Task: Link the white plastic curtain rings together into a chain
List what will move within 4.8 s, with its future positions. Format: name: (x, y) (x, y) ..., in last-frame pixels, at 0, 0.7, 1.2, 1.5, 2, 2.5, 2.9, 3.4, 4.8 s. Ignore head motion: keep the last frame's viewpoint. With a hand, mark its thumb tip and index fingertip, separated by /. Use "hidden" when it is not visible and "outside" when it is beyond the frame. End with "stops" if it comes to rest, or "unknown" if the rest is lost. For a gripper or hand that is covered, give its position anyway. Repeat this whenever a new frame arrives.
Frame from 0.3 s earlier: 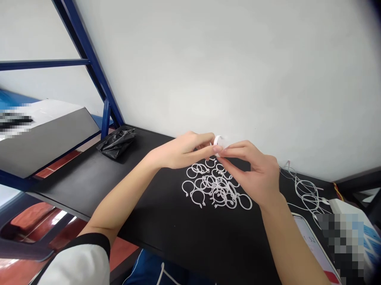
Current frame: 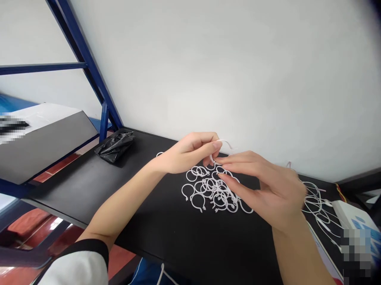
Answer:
white plastic curtain ring: (221, 151) (227, 161) (230, 156) (232, 155) (225, 162) (224, 156) (225, 158) (224, 160) (223, 161)
left hand: (225, 143)/(213, 159) (230, 145)/(209, 164) (235, 153)/(231, 152) (244, 182)/(240, 144) (241, 174)/(216, 173) (244, 180)/(237, 150) (241, 181)/(236, 150) (242, 177)/(232, 154) (240, 177)/(230, 157)
right hand: (226, 176)/(221, 173) (241, 169)/(245, 163) (245, 168)/(249, 163) (249, 164)/(251, 157) (239, 163)/(238, 157) (239, 164)/(240, 162) (239, 165)/(239, 162) (245, 167)/(242, 165) (246, 168)/(241, 171)

